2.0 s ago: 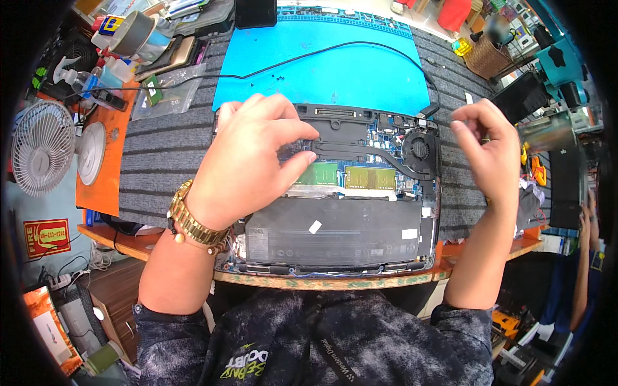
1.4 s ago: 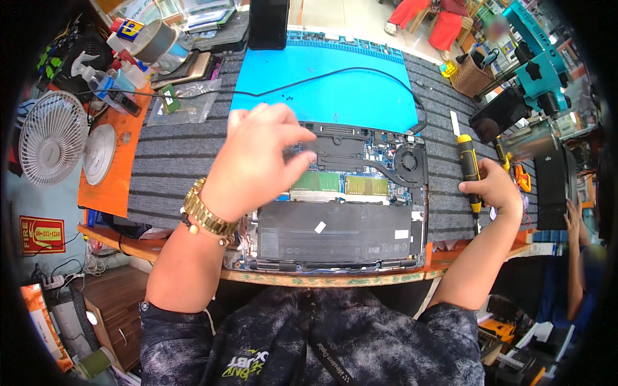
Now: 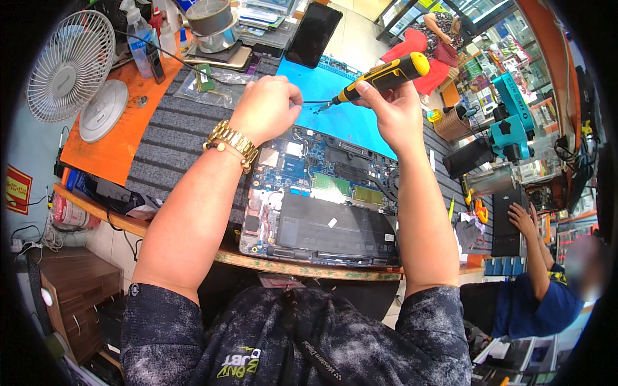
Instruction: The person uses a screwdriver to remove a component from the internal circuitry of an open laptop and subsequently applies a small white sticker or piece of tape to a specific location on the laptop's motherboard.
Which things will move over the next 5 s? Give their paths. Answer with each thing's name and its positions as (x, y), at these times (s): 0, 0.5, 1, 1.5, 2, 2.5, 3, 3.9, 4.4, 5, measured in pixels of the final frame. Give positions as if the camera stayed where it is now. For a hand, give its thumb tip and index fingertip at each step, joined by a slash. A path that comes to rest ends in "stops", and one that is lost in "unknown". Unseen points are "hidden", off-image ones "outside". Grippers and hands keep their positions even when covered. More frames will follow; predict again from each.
yellow and black electric screwdriver: (380, 78) (394, 77) (404, 81) (410, 84) (413, 81) (424, 82) (425, 82) (429, 86) (430, 87) (421, 121)
left hand: (294, 107)/(293, 108) (309, 115)/(304, 107) (317, 112)/(314, 105) (322, 104)/(320, 101) (323, 104)/(319, 104) (324, 92)/(326, 95) (322, 86)/(328, 95) (322, 86)/(329, 99) (324, 88)/(331, 101) (315, 74)/(313, 83)
right hand: (357, 83)/(371, 74) (374, 76)/(382, 70) (390, 77)/(395, 71) (401, 79)/(406, 72) (400, 77)/(407, 70) (413, 76)/(421, 69) (414, 77)/(421, 67) (419, 81)/(424, 68) (419, 82)/(426, 68) (399, 134)/(405, 107)

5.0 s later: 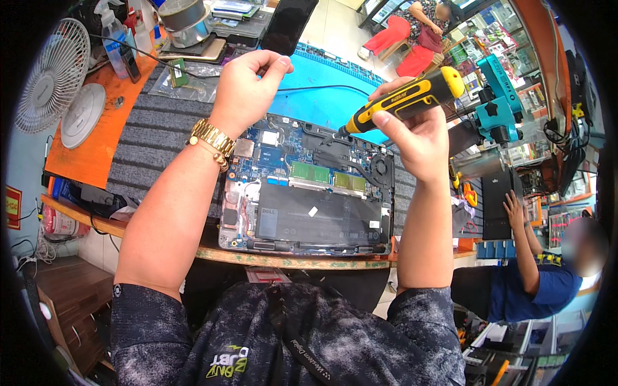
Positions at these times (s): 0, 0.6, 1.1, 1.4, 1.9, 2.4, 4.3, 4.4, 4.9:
yellow and black electric screwdriver: (401, 102) (389, 109) (383, 107) (383, 107) (380, 106) (388, 108) (431, 125) (429, 130) (425, 141)
left hand: (289, 61)/(288, 70) (289, 63)/(288, 71) (288, 66)/(288, 71) (288, 66)/(287, 73) (289, 69)/(287, 73) (306, 98)/(305, 93) (308, 111)/(305, 108) (306, 106)/(303, 104) (306, 102)/(302, 101)
right hand: (377, 117)/(383, 89) (362, 127)/(370, 100) (351, 130)/(360, 101) (351, 130)/(359, 101) (350, 130)/(357, 99) (365, 127)/(372, 95) (412, 134)/(426, 101) (408, 145)/(421, 112) (401, 155)/(413, 124)

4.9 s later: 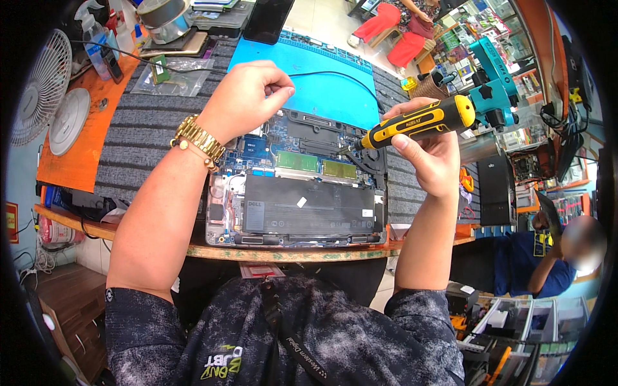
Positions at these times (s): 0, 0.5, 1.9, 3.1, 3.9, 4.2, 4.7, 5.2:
yellow and black electric screwdriver: (416, 124) (406, 126) (403, 125) (422, 108) (407, 111) (399, 109) stops
left hand: (290, 90)/(287, 89) (290, 90)/(286, 89) (286, 79)/(279, 85) (310, 114)/(312, 111) (303, 87)/(297, 83) (299, 83)/(294, 81) (267, 73)/(266, 66) (266, 85)/(266, 84)
right hand: (391, 139)/(403, 106) (382, 144)/(393, 110) (375, 147)/(388, 110) (408, 118)/(427, 80) (386, 122)/(398, 95) (373, 127)/(387, 96) (372, 125)/(385, 95) (370, 127)/(384, 92)

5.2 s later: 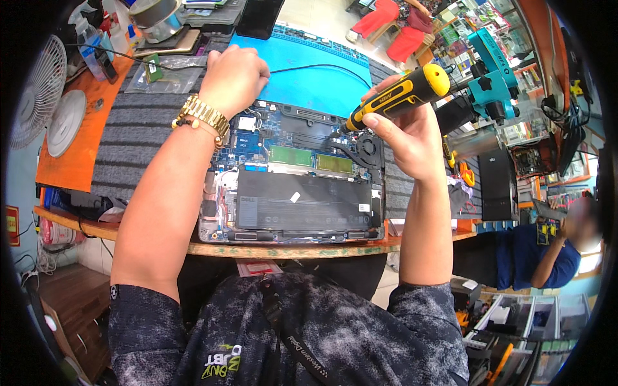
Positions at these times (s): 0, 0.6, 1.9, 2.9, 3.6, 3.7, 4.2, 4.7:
yellow and black electric screwdriver: (396, 98) (403, 98) (423, 84) (419, 86) (386, 98) (380, 99) (363, 96) (361, 94)
left hand: (260, 81)/(260, 79) (295, 84)/(287, 86) (307, 81)/(305, 89) (303, 97)/(304, 91) (284, 80)/(288, 74) stops
right hand: (365, 119)/(379, 84) (379, 114)/(391, 82) (427, 90)/(433, 59) (417, 89)/(424, 60) (362, 113)/(376, 76) (355, 119)/(368, 80) (327, 127)/(339, 85) (322, 127)/(335, 83)

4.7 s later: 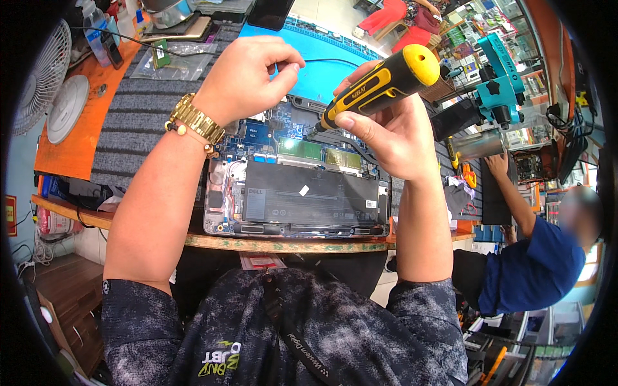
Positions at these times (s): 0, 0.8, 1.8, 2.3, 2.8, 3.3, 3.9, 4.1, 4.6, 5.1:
yellow and black electric screwdriver: (377, 90) (379, 93) (385, 85) (377, 77) (415, 93) (415, 98) (410, 97) (413, 98) (419, 112) (418, 112)
right hand: (336, 121)/(350, 77) (337, 125)/(352, 79) (354, 103)/(367, 67) (341, 99)/(352, 67) (392, 105)/(403, 77) (391, 110)/(403, 83) (381, 114)/(394, 83) (385, 116)/(398, 84) (396, 126)/(406, 94) (393, 127)/(404, 94)

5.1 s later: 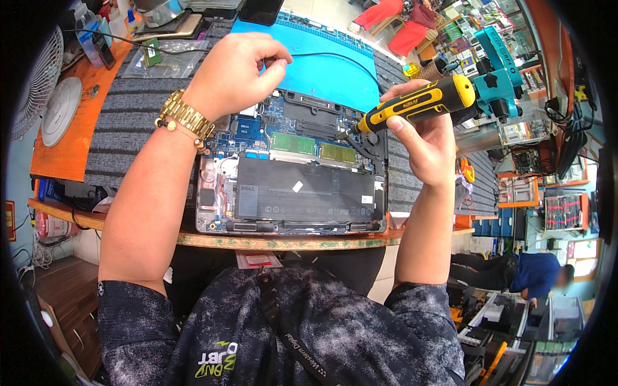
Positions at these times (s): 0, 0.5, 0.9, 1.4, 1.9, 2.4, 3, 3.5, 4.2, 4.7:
yellow and black electric screwdriver: (414, 104) (416, 104) (413, 106) (406, 104) (453, 130) (412, 131) (419, 148) (485, 119) (447, 97) (448, 100)
left hand: (280, 62)/(283, 59) (281, 62)/(284, 59) (281, 65)/(284, 61) (279, 62)/(282, 59) (279, 66)/(281, 64) (278, 71)/(279, 70) (240, 59)/(240, 55) (283, 66)/(275, 71) (315, 76)/(315, 88) (312, 73)/(311, 93)
right hand: (389, 120)/(399, 87) (390, 120)/(398, 87) (385, 123)/(395, 90) (375, 125)/(384, 91) (443, 125)/(443, 122) (402, 142)/(410, 134) (413, 150)/(424, 146) (489, 122)/(484, 101) (449, 97)/(452, 75) (444, 101)/(451, 72)

